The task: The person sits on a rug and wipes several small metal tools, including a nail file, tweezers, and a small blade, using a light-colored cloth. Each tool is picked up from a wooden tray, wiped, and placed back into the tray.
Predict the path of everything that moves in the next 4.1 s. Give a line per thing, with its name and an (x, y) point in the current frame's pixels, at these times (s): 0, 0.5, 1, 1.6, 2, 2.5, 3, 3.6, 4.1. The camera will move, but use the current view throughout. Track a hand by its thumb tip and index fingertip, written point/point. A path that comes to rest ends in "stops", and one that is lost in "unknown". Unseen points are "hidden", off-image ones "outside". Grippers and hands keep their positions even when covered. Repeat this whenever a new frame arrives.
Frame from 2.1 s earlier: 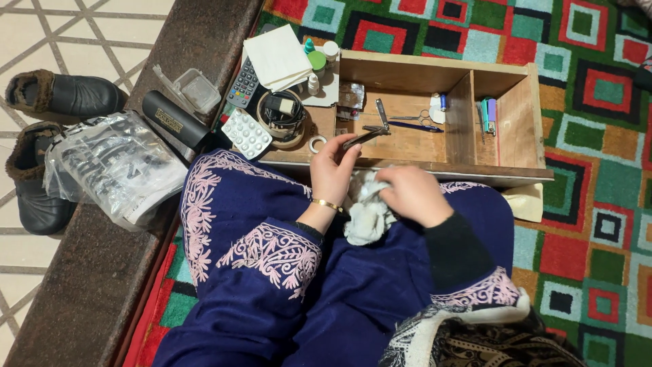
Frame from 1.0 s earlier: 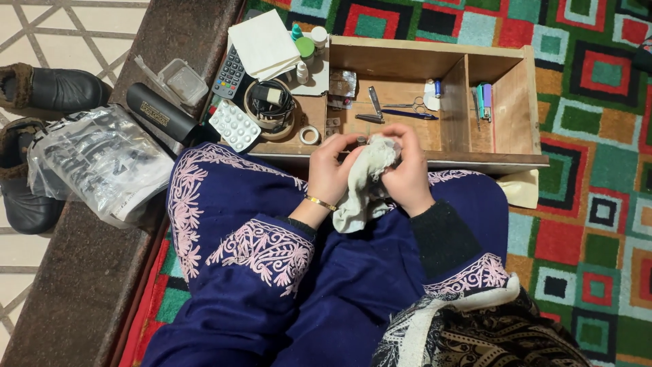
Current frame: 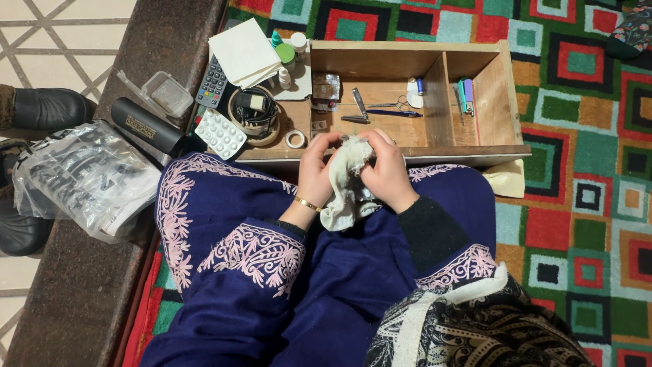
light grey cloth: (346, 183) (348, 187) (357, 183) (357, 190) (348, 203) (354, 172) (350, 193) (354, 173) (366, 175)
dark metal nail clipper: (319, 133) (307, 129) (329, 131) (341, 142) (333, 142) (317, 136) (336, 152) (335, 139) (353, 154)
left hand: (344, 147)/(345, 138) (296, 131)/(294, 119) (332, 138)/(327, 123) (346, 151)/(338, 137) (331, 143)/(324, 127) (325, 139)/(315, 128) (348, 156)/(345, 139) (337, 150)/(334, 137) (355, 160)/(356, 148)
right hand: (365, 159)/(354, 141) (365, 169)/(365, 147) (381, 152)/(370, 144) (355, 154)/(354, 139) (342, 187)/(345, 173) (377, 150)/(379, 149) (349, 158)/(367, 156) (364, 152)/(373, 154) (389, 137)/(384, 131)

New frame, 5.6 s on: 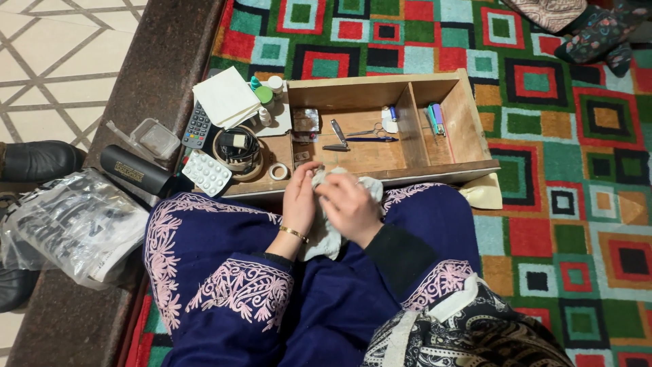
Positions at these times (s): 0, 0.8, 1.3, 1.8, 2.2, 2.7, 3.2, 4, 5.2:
light grey cloth: (326, 222) (326, 223) (333, 211) (355, 197) (338, 198) stops
dark metal nail clipper: hidden hidden (299, 164) (303, 162) (311, 166) (334, 175) (336, 179) (329, 181) (328, 180)
left hand: (307, 172)/(320, 163) (309, 172)/(321, 164) (288, 170)/(291, 162) (287, 168)/(290, 156) (293, 173)/(300, 165) (325, 181)/(323, 173) (336, 189)/(332, 178) (332, 185)/(330, 177) (329, 182)/(328, 189)
right hand: (320, 194)/(316, 189) (323, 193)/(320, 191) (348, 180)/(349, 173) (396, 174)/(409, 174) (368, 160)/(367, 153) (340, 178)/(332, 168) (339, 182)/(336, 190) (337, 190)/(348, 203) (338, 192)/(330, 183)

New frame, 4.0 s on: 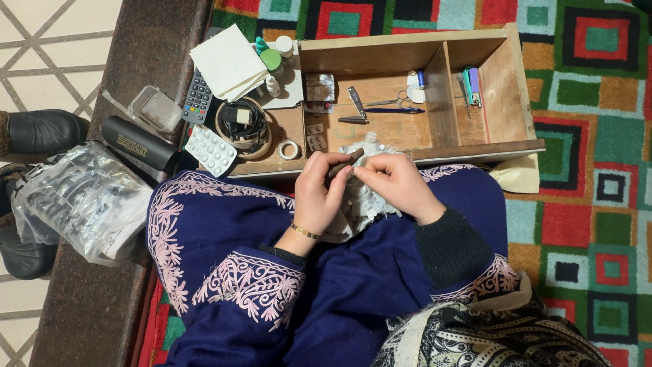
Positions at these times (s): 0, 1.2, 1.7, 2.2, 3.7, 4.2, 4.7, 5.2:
light grey cloth: (361, 204) (361, 204) (361, 204) (364, 195) (345, 193) (350, 191) (350, 193) (350, 197)
dark metal nail clipper: (346, 161) (345, 160) (355, 154) (378, 136) (363, 163) (372, 137) (363, 154) (357, 148)
left hand: (350, 167)/(348, 158) (347, 164)/(346, 171) (348, 166)/(338, 175) (338, 161)/(327, 185) (350, 173)/(345, 158) (344, 168)/(341, 154) (346, 170)/(343, 149) (356, 176)/(350, 156)
right hand: (356, 171)/(367, 186) (357, 174)/(348, 163) (368, 161)/(361, 147) (395, 135)/(388, 127) (359, 173)/(358, 154) (380, 143)/(382, 128) (360, 157)/(359, 146) (365, 154)/(363, 146)

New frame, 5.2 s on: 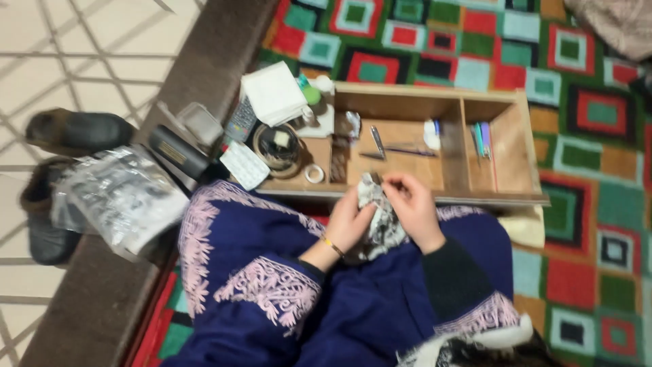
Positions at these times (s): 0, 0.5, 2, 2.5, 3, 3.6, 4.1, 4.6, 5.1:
light grey cloth: (377, 219) (378, 227) (385, 222) (380, 224) (380, 219) (390, 223) (386, 219) (385, 223) (387, 229)
dark metal nail clipper: (379, 179) (415, 164) (463, 133) (471, 139) stops
silver and red nail clipper: (377, 141) (377, 141) (377, 141) (377, 141) (372, 130) (401, 131) (423, 159) (410, 168) (397, 179)
left hand: (374, 205)/(370, 186) (389, 241)/(391, 225) (389, 231)/(386, 219) (388, 231)/(383, 215) (391, 224)/(387, 210) (383, 209)/(383, 197) (376, 203)/(375, 190) (369, 198)/(365, 186) (382, 203)/(380, 190)
right hand: (385, 185)/(385, 179) (424, 163)/(426, 158) (468, 158)/(458, 140) (477, 120)/(481, 113) (369, 139)/(380, 138) (404, 128)/(398, 127) (415, 165)/(422, 151) (401, 178)/(403, 162) (387, 184)/(394, 171)

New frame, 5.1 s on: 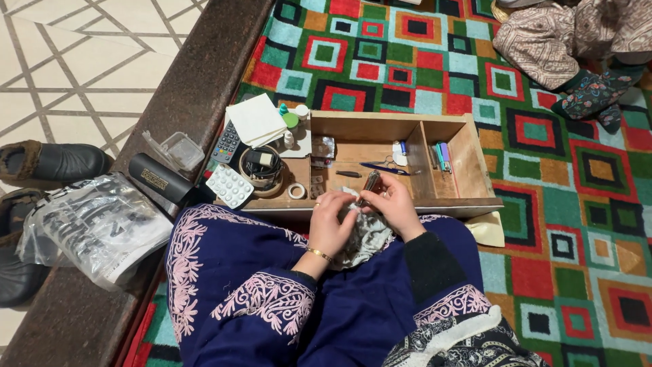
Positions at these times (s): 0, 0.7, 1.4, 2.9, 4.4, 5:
light grey cloth: (364, 232) (362, 237) (363, 236) (348, 225) (354, 229) (353, 223)
silver and red nail clipper: (369, 187) (357, 192) (360, 191) (342, 187) (346, 193) (373, 184)
left hand: (358, 210)/(355, 198) (354, 215)/(350, 210) (350, 205)/(345, 213) (317, 183)/(319, 194) (340, 206)/(341, 200) (338, 206)/(347, 193)
right hand: (360, 193)/(365, 181) (352, 200)/(353, 199) (363, 192)/(356, 194) (363, 193)/(355, 198) (354, 196)/(354, 205) (377, 176)/(365, 183)

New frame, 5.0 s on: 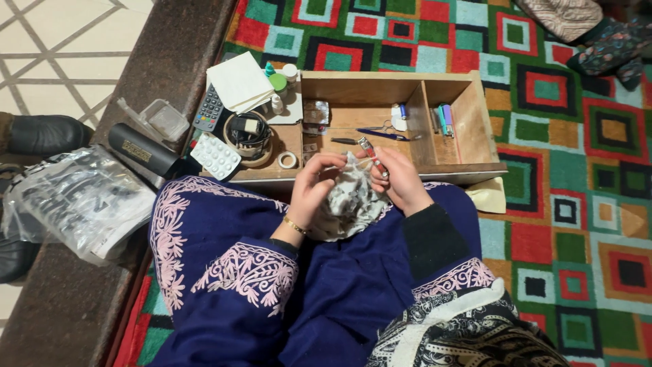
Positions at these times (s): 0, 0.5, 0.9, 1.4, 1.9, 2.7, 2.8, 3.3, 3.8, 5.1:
light grey cloth: (349, 199) (361, 204) (363, 203) (349, 208) (349, 208) (340, 208) (337, 209) (348, 180) (340, 186) (341, 179)
silver and red nail clipper: (372, 155) (369, 150) (427, 125) (363, 147) (338, 163) (326, 158) (327, 157) (330, 165) hidden hidden
left hand: (334, 180)/(343, 166) (362, 201)/(361, 182) (348, 206)/(354, 201) (350, 176)/(341, 155) (337, 167)/(332, 153) (321, 162)/(313, 154) (322, 160)/(313, 152) (334, 171)/(332, 156) (331, 174)/(330, 160) (330, 166)/(331, 159)
right hand: (376, 146)/(363, 154) (363, 156)/(361, 162) (417, 130)/(415, 133) (367, 155)/(363, 165) (361, 163)/(350, 162) (337, 215)/(343, 177) (334, 215)/(342, 177) (367, 169)/(362, 152) (348, 174)/(339, 166) (343, 179)/(334, 175)

